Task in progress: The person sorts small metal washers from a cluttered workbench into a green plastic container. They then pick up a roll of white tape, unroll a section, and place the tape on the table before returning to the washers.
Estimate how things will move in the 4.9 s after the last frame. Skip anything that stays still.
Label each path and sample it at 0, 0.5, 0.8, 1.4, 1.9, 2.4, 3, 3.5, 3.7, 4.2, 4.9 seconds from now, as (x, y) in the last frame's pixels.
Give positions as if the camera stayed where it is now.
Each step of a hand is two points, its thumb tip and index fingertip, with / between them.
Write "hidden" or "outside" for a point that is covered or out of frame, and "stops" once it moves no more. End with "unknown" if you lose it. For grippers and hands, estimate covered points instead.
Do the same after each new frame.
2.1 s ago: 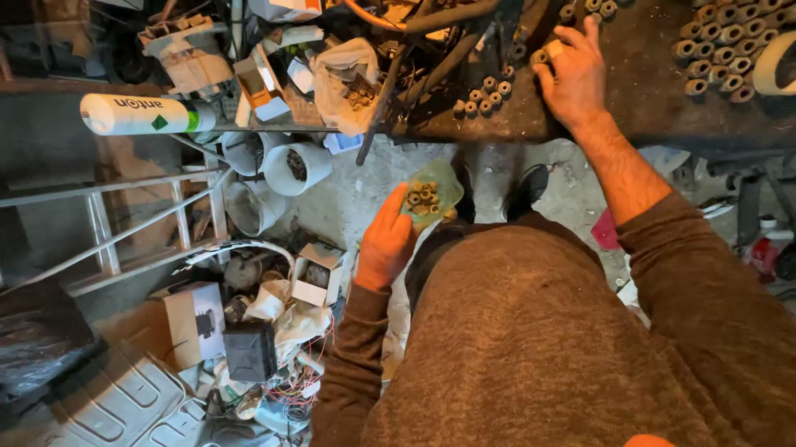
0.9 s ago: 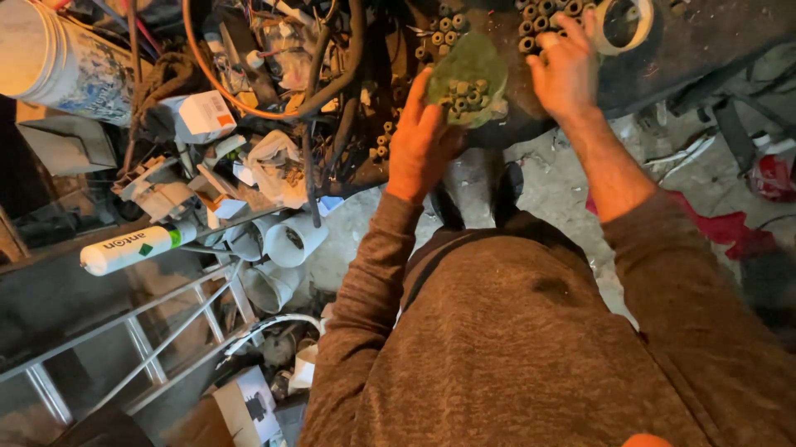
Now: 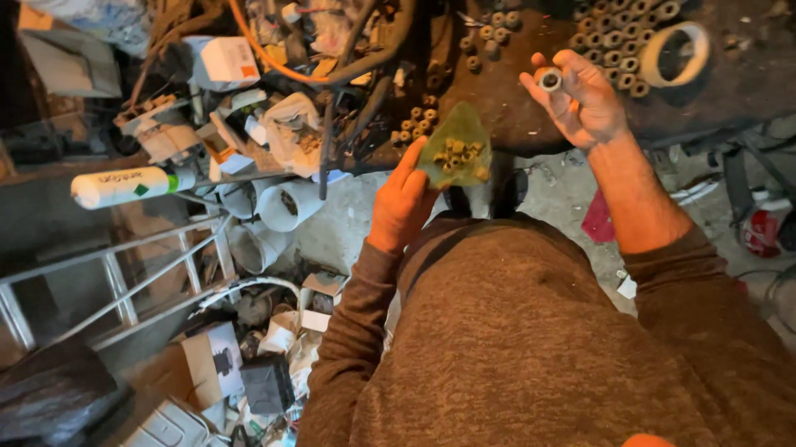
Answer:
green plastic container of washers: (456, 149) (394, 206) (397, 204) (403, 201) (406, 197) (437, 166) (507, 111) (501, 111) stops
small metal washer: (550, 81) (473, 110) (473, 109) (456, 102) (458, 100) (518, 98) (590, 96) (601, 95) hidden hidden hidden
left hand: (441, 183)/(426, 176) (387, 237)/(370, 237) (392, 234)/(375, 231) (393, 227)/(380, 221) (399, 228)/(382, 222) (423, 199)/(401, 200) (484, 147)/(463, 142) (484, 150)/(472, 135) stops
right hand: (575, 77)/(563, 66) (469, 120)/(479, 103) (471, 118)/(478, 107) (456, 113)/(465, 96) (458, 110)/(466, 98) (514, 107)/(530, 95) (584, 105)/(605, 96) (593, 93)/(610, 78) (579, 62)/(591, 44) (585, 28)/(591, 13) (568, 34)/outside

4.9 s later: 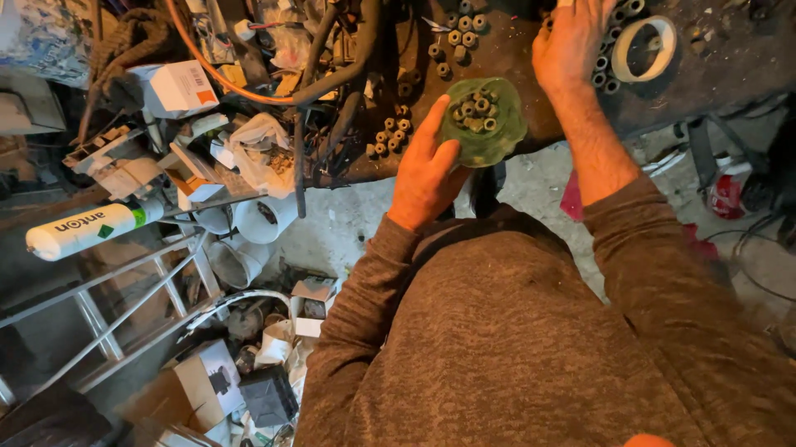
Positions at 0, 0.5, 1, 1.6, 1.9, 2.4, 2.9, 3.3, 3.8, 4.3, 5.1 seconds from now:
green plastic container of washers: (481, 120) (481, 119) (490, 138) (450, 144) (445, 144) (446, 138) (454, 144) (449, 147) (451, 142) (451, 142) (450, 158)
small metal washer: (549, 22) (541, 96) (628, 84) (538, 45) hidden hidden hidden hidden hidden hidden hidden
small metal washer: hidden hidden hidden hidden hidden (519, 51) (517, 93) hidden hidden hidden hidden
small metal washer: hidden hidden hidden hidden hidden hidden hidden hidden hidden (546, 38) (615, 75)
left hand: (469, 161)/(456, 147) (469, 159)/(454, 146) (477, 178)/(459, 169) (445, 178)/(433, 168) (442, 176)/(424, 169) (443, 171)/(429, 160) (441, 177)/(434, 166) (444, 180)/(431, 168) (453, 203)/(416, 154) (455, 210)/(419, 158) (443, 197)/(430, 188)
right hand: (550, 33)/outside (546, 118)/(609, 73) (623, 108)/(635, 91) (525, 54)/(544, 38) (521, 45)/(531, 15) (523, 59)/(532, 34) (514, 111)/(524, 92) (515, 35)/(534, 5) (526, 29)/outside (561, 56)/(561, 18) (589, 66)/(606, 46)

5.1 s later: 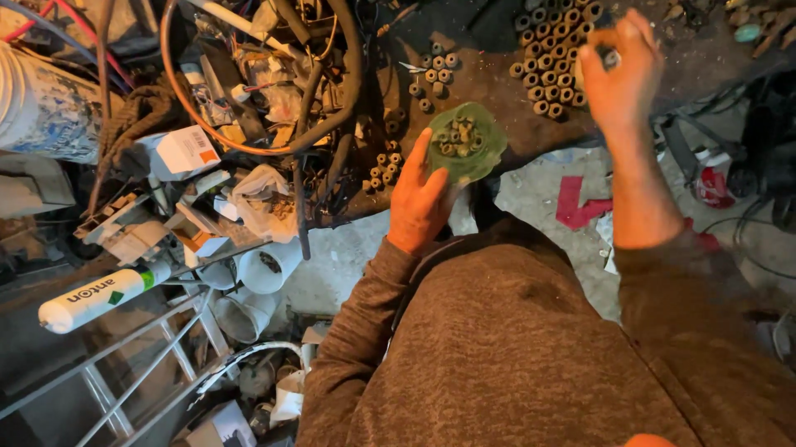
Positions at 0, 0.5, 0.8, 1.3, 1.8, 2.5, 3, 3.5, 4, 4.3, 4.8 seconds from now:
green plastic container of washers: (465, 143) (474, 139) (467, 140) (468, 140) (472, 145) (463, 161) (461, 163) (459, 149) (457, 189) (455, 271) (455, 271)
left hand: (462, 179)/(449, 170) (472, 177)/(459, 169) (461, 177)/(453, 163) (460, 178)/(453, 166) (465, 181)/(453, 176) (453, 205)/(443, 200) (452, 205)/(441, 202) (449, 185)/(432, 174) (448, 224)/(440, 195) (439, 271)/(422, 255) (479, 290)/(474, 285)
right hand: (583, 53)/(596, 33) (550, 29)/(549, 14) (539, 45)/(544, 34) (538, 38)/(558, 5) (523, 48)/(539, 16) (477, 88)/(477, 62) (513, 100)/(513, 71) (555, 121)/(560, 101) (560, 246)/(565, 234) (541, 297)/(548, 284) (556, 304)/(560, 291)

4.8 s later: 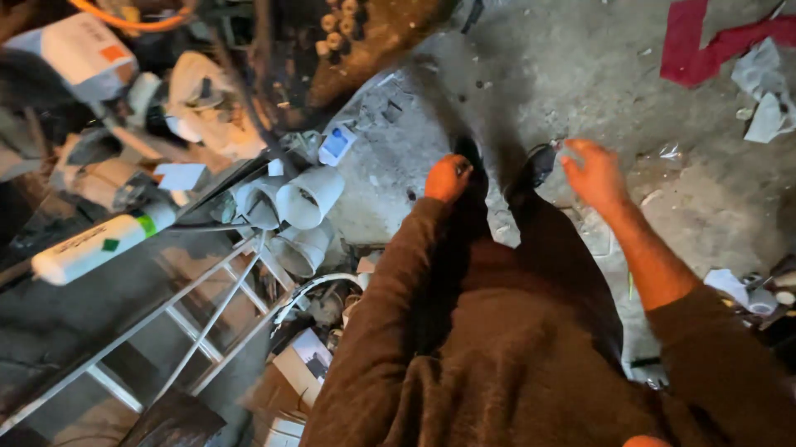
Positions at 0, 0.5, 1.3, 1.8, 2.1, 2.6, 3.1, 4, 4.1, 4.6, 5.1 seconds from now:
green plastic container of washers: (325, 118) (325, 118) (325, 118) (325, 118) (325, 118) (325, 118) (325, 118) (325, 118) (325, 118) (274, 150) (261, 159)
small metal washer: hidden hidden hidden (490, 113) (454, 161) (417, 135) (392, 112) (383, 168) (375, 170) hidden hidden
left hand: (471, 171)/(466, 167) (514, 102)/(505, 90) (538, 101)/(541, 105) (474, 100)/(500, 99) (440, 156)/(450, 153) (410, 143)/(418, 132) (379, 125)/(405, 114) (387, 171)/(375, 157) (383, 171)/(377, 156) (334, 172)/(322, 160) (322, 171)/(313, 162)
right hand: (562, 163)/(566, 145) (543, 170)/(545, 159) (554, 149)/(557, 141) (509, 119)/(507, 93) (460, 179)/(461, 157) (424, 159)/(426, 142) (397, 126)/(397, 112) (392, 175)/(382, 168) (388, 180)/(374, 173) (366, 122)/(367, 116) (344, 131)/(348, 124)

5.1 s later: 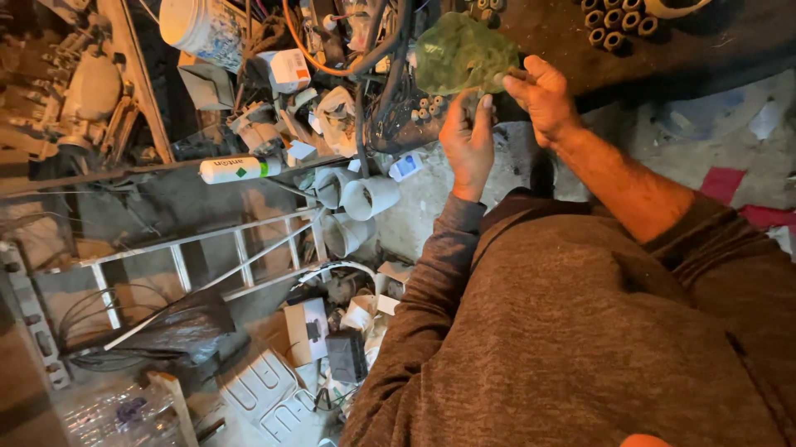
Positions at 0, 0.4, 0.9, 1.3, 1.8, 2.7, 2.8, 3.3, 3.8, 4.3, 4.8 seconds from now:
green plastic container of washers: (464, 56) (457, 56) (454, 58) (452, 64) (447, 71) stops
left hand: (488, 100)/(482, 90) (476, 98)/(471, 89) (474, 93)/(474, 84) (475, 93)/(477, 84) (471, 97)/(473, 87) (463, 99)/(463, 90) (462, 99)/(462, 91) (462, 102)/(463, 93) (462, 96)/(465, 89) (471, 95)/(474, 87) (475, 92)/(479, 84)
right hand: (507, 82)/(515, 76) (496, 81)/(505, 75) (497, 77)/(502, 70) (495, 82)/(504, 80) (489, 85)/(497, 83) (482, 81)/(481, 75) (481, 83)/(482, 76) (478, 78)/(480, 75) (487, 80)/(491, 73) (498, 82)/(505, 79) (499, 81)/(504, 76)

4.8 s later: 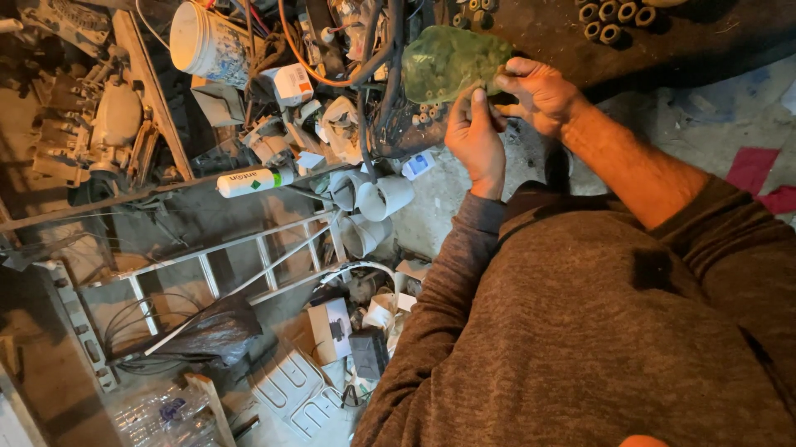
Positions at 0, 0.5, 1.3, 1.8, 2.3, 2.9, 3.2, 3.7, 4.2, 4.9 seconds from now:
green plastic container of washers: (455, 65) (455, 61) (455, 57) (459, 51) (467, 44) (488, 33) (484, 38) (479, 38) (479, 38) (516, 21)
left hand: (477, 93)/(481, 84) (476, 93)/(485, 81) (479, 87)/(479, 86) (493, 98)/(474, 96) (501, 91)/(404, 66) (498, 83)/(448, 53) (491, 83)/(448, 56) (495, 82)/(448, 59) (501, 79)/(442, 50) (529, 87)/(459, 69)
right hand: (503, 78)/(509, 73) (502, 78)/(507, 71) (498, 80)/(499, 69) (493, 79)/(495, 76) (503, 72)/(532, 10) (515, 72)/(520, 19) (517, 62)/(511, 7) (506, 50)/(511, 24) (517, 43)/(531, 21) outside

